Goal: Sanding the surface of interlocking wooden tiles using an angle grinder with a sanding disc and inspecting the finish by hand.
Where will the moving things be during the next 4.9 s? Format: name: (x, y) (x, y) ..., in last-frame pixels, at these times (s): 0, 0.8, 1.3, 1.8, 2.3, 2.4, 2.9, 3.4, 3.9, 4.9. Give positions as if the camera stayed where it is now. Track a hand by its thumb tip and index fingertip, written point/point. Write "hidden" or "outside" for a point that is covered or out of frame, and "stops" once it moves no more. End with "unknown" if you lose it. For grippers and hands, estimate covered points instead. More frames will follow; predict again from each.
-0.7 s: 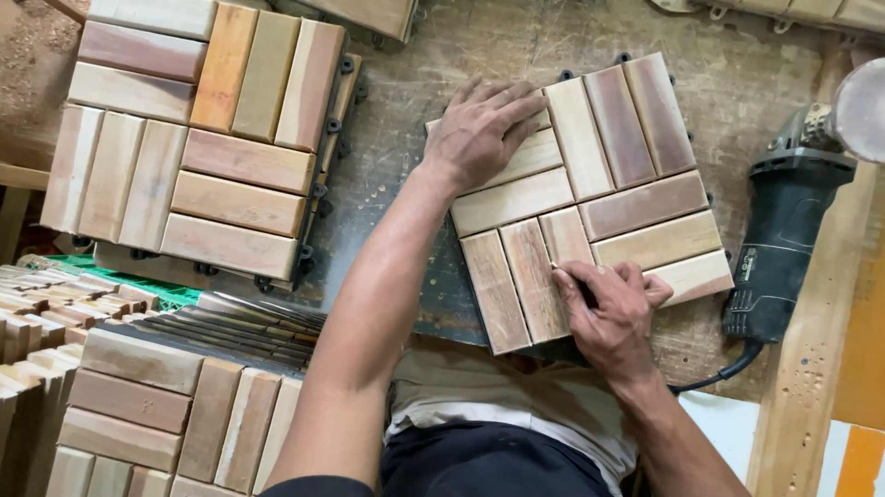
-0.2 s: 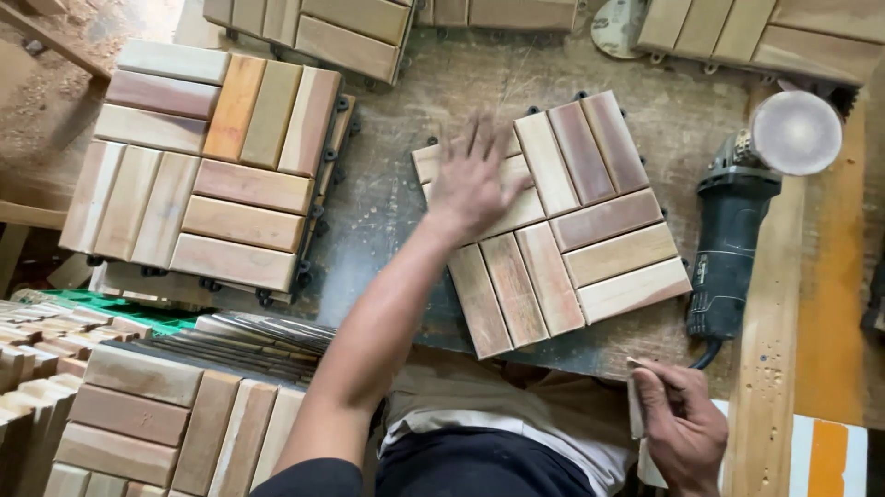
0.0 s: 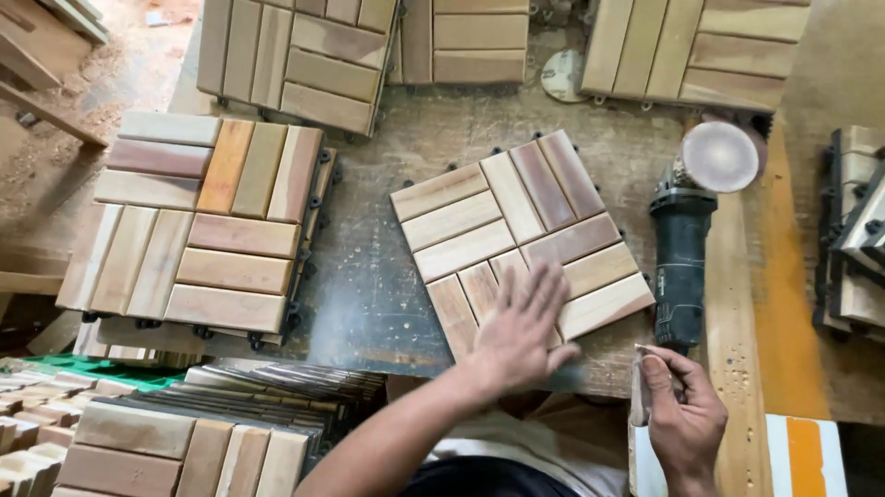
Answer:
wooden deck tile with pale and purplish slats: (520, 248) (518, 248) (504, 240) (521, 167) (500, 192) (493, 195) (501, 201) (532, 206) (617, 193) hidden
small folded piece of sandpaper: (639, 388) (622, 186) (591, 200) (591, 200) hidden hidden hidden hidden hidden hidden
left hand: (586, 350)/(572, 280) (524, 361)/(446, 282) (472, 338)/(396, 288) (526, 296)/(487, 204) (390, 250)/(382, 193) (386, 252)/(386, 212) (410, 268)/(406, 234) (434, 262)/(422, 231) (476, 219)/(480, 227) unknown
right hand: (650, 361)/(652, 350) (623, 153)/(627, 134) (550, 279)/(610, 246) (540, 237)/(507, 232) (566, 251)/(574, 230) (583, 254)/(610, 213) (615, 260)/(638, 209) (638, 269)/(672, 212) (763, 293)/(814, 237) unknown

